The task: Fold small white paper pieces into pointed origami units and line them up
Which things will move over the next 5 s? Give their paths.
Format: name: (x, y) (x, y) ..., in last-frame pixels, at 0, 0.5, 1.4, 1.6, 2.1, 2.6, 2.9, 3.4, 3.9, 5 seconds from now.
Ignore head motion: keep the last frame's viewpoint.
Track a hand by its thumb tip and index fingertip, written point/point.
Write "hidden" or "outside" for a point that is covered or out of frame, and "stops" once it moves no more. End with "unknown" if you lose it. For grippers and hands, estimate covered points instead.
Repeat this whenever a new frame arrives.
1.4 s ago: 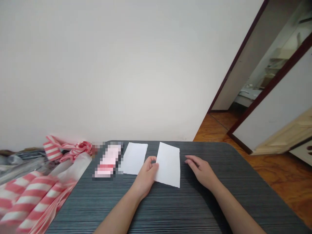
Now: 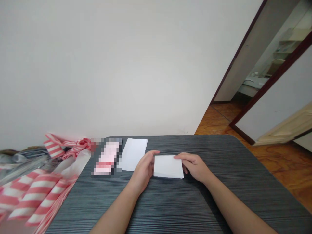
small white paper sheet: (168, 166) (169, 164) (170, 160) (170, 161) (170, 160) (170, 160) (171, 163) (177, 178) stops
left hand: (155, 155)/(159, 152) (158, 158)/(157, 153) (163, 160)/(162, 162) (163, 160)/(162, 162) (163, 159)/(162, 161) (162, 159)/(162, 161) (164, 162)/(164, 163) (168, 171)/(169, 175) (169, 171)/(166, 177) (167, 169)/(167, 174)
right hand: (181, 161)/(174, 160) (181, 158)/(177, 148) (180, 157)/(177, 149) (181, 157)/(177, 148) (179, 159)/(177, 149) (178, 159)/(176, 149) (179, 159)/(177, 151) (174, 169)/(169, 164) (172, 166)/(172, 170) (175, 163)/(176, 170)

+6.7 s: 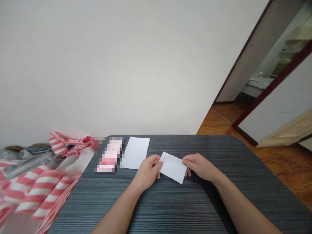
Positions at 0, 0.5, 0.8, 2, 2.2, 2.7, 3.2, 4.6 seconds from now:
small white paper sheet: (173, 168) (171, 176) (171, 176) (171, 165) (170, 164) (170, 165) (168, 163) (168, 162)
left hand: (163, 162)/(164, 166) (164, 160)/(165, 167) (163, 159)/(165, 167) (165, 160)/(167, 162) (164, 160)/(168, 162) (160, 156)/(165, 157) (163, 159)/(163, 155) (166, 160)/(165, 158)
right hand: (182, 162)/(183, 170) (180, 166)/(183, 177) (180, 166)/(183, 177) (177, 159)/(176, 165) (177, 159)/(174, 163) (179, 161)/(173, 161) (179, 158)/(173, 155) (175, 164)/(174, 166)

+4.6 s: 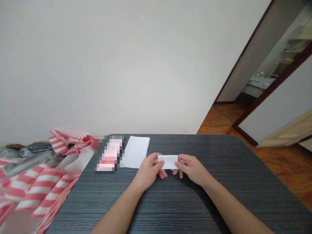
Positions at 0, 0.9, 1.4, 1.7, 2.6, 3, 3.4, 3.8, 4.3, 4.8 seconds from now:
small white paper sheet: (168, 162) (169, 165) (170, 166) (170, 166) (169, 174) (169, 172) (170, 168) (170, 167) (170, 171) (171, 163)
left hand: (166, 160)/(165, 158) (167, 163)/(167, 162) (168, 164)/(167, 163) (168, 165)/(167, 163) (169, 164)/(170, 171) (166, 162)/(167, 169) (164, 159)/(165, 166) (165, 160)/(168, 164) (167, 163)/(170, 171) (166, 160)/(168, 162)
right hand: (175, 163)/(174, 166) (177, 160)/(174, 163) (177, 159)/(177, 167) (177, 160)/(178, 168) (173, 164)/(173, 173) (175, 163)/(177, 172) (177, 160)/(179, 169) (178, 159)/(179, 169) (175, 164)/(176, 171) (179, 157)/(178, 166)

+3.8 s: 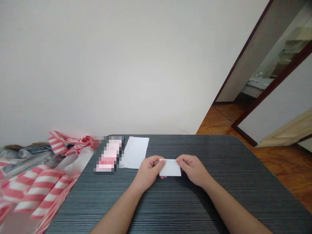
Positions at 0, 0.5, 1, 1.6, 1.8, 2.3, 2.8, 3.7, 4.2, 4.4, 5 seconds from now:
left hand: (165, 161)/(168, 164) (167, 163)/(170, 171) (166, 161)/(168, 162) (163, 158)/(165, 162) (164, 159)/(167, 159) (166, 163)/(169, 162) (171, 167)/(168, 162) (167, 163)/(168, 165) (168, 163)/(169, 165) stops
right hand: (178, 160)/(179, 169) (175, 164)/(176, 171) (179, 158)/(178, 167) (175, 170)/(173, 165) (175, 169)/(173, 167) (176, 162)/(176, 165) (175, 162)/(176, 165) (176, 164)/(173, 166) (176, 161)/(177, 169) stops

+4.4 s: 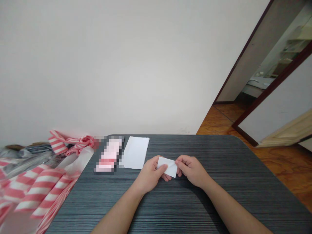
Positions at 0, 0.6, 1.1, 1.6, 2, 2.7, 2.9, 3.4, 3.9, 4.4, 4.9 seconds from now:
small white paper sheet: (168, 167) (168, 168) (168, 168) (168, 168) (168, 168) (169, 168) (169, 168) (168, 166) (167, 163) (169, 162) (172, 158)
left hand: (168, 164)/(169, 165) (170, 165)/(170, 167) (169, 165)/(169, 167) (170, 168)/(168, 167) (169, 167)/(168, 167) (168, 166)/(168, 165) (169, 166)/(169, 164) (168, 165)/(168, 163) (165, 162)/(162, 152) (167, 162)/(167, 156) (166, 161)/(169, 160)
right hand: (176, 162)/(177, 169) (175, 164)/(176, 170) (174, 165)/(175, 171) (173, 165)/(175, 173) (174, 164)/(176, 171) (173, 167)/(175, 172) (173, 167)/(176, 173) (175, 164)/(178, 173) (180, 160)/(173, 156) (179, 163)/(172, 162) (179, 161)/(176, 165)

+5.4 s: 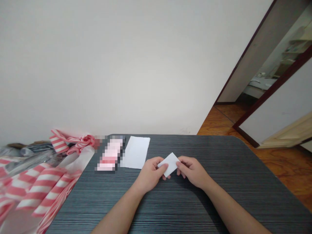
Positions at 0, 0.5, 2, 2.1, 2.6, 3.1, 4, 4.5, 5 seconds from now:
right hand: (177, 163)/(175, 169) (178, 167)/(170, 165) (177, 163)/(177, 173) (177, 163)/(177, 173) (177, 163)/(177, 173) (176, 162)/(177, 172) (175, 164)/(176, 174) (175, 165)/(176, 174) (174, 167)/(174, 177)

